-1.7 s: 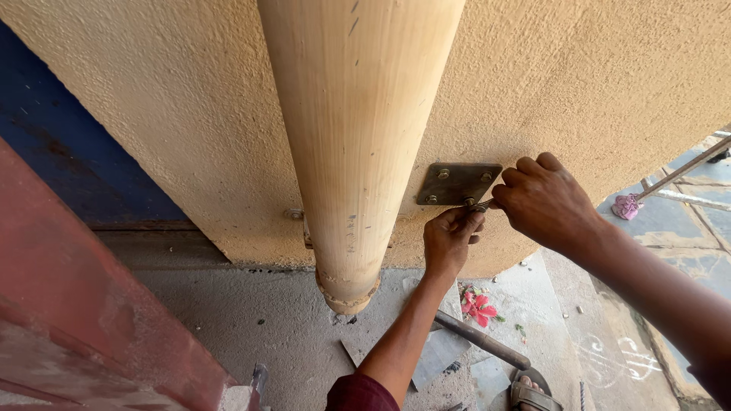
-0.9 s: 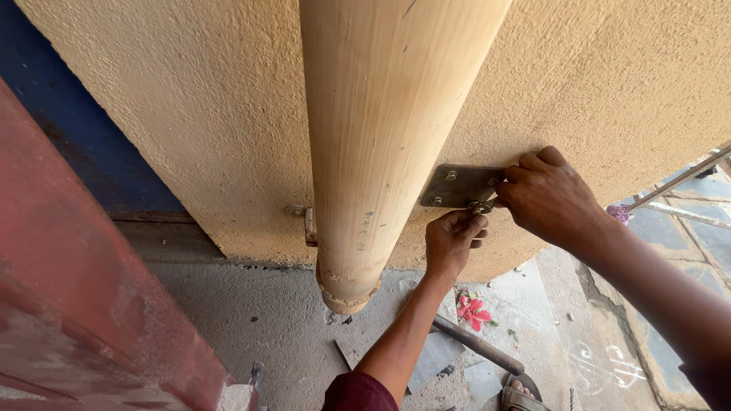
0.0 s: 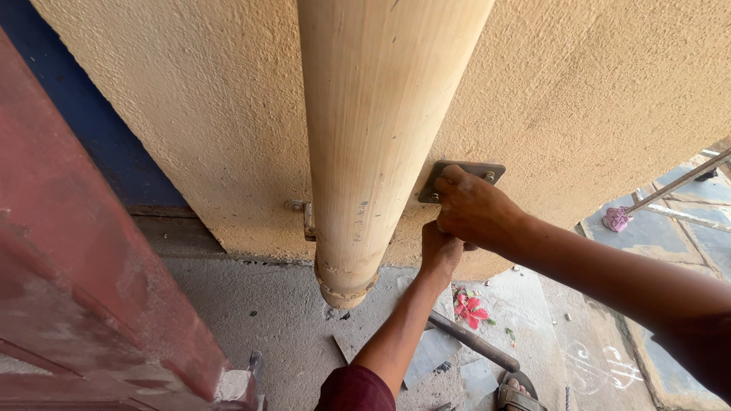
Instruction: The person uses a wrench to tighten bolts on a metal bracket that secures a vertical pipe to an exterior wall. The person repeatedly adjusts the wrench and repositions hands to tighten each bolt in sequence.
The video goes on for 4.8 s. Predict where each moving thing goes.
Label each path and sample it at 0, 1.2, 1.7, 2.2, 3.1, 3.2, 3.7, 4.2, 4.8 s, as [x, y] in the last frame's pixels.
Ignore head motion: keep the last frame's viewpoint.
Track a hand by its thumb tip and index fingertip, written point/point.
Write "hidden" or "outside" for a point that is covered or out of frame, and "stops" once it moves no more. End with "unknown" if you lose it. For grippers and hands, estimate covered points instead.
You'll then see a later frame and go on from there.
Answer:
small steel wrench: hidden [493, 202] [494, 206] [488, 203] [397, 383] [388, 400] [442, 314] [510, 203] [496, 206]
left hand: [474, 220]/[477, 228] [476, 220]/[476, 219] [476, 218]/[476, 215] [477, 218]/[480, 217] outside outside outside [455, 223]/[456, 217] [471, 220]/[472, 212]
right hand: [469, 233]/[473, 222] [500, 202]/[515, 196] [503, 207]/[510, 198] [502, 205]/[507, 198] outside/[415, 404] [410, 403]/[393, 373] outside [547, 195]/[529, 199] [529, 200]/[510, 200]

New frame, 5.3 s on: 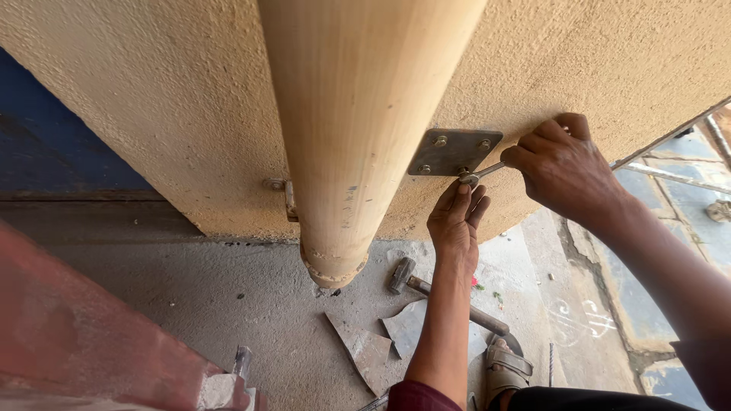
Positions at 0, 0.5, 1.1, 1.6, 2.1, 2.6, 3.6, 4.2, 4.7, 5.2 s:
small steel wrench: [490, 170] [484, 165] [485, 182] [466, 196] [435, 205] [492, 185] [490, 171] [485, 176] [491, 173] [493, 178]
anchor bolt with hex nut: [465, 174] [465, 167] [450, 180] [429, 200] [404, 202] [417, 183] [459, 168] [455, 172] [462, 174] [463, 178]
left hand: [466, 188]/[468, 179] [461, 179]/[462, 171] [463, 181]/[457, 173] [457, 186]/[449, 179] [467, 189]/[459, 178] [461, 195]/[454, 185] [461, 190]/[459, 183] [461, 195]/[457, 187] [467, 189]/[463, 181] [463, 179]/[456, 175]
right hand: [520, 156]/[506, 158] [497, 169]/[525, 160] [484, 181]/[501, 196] [469, 201]/[486, 213] [440, 216]/[434, 223] [518, 188]/[512, 178] [514, 168]/[528, 161] [508, 177]/[514, 169] [503, 181]/[523, 177] [498, 172]/[518, 176]

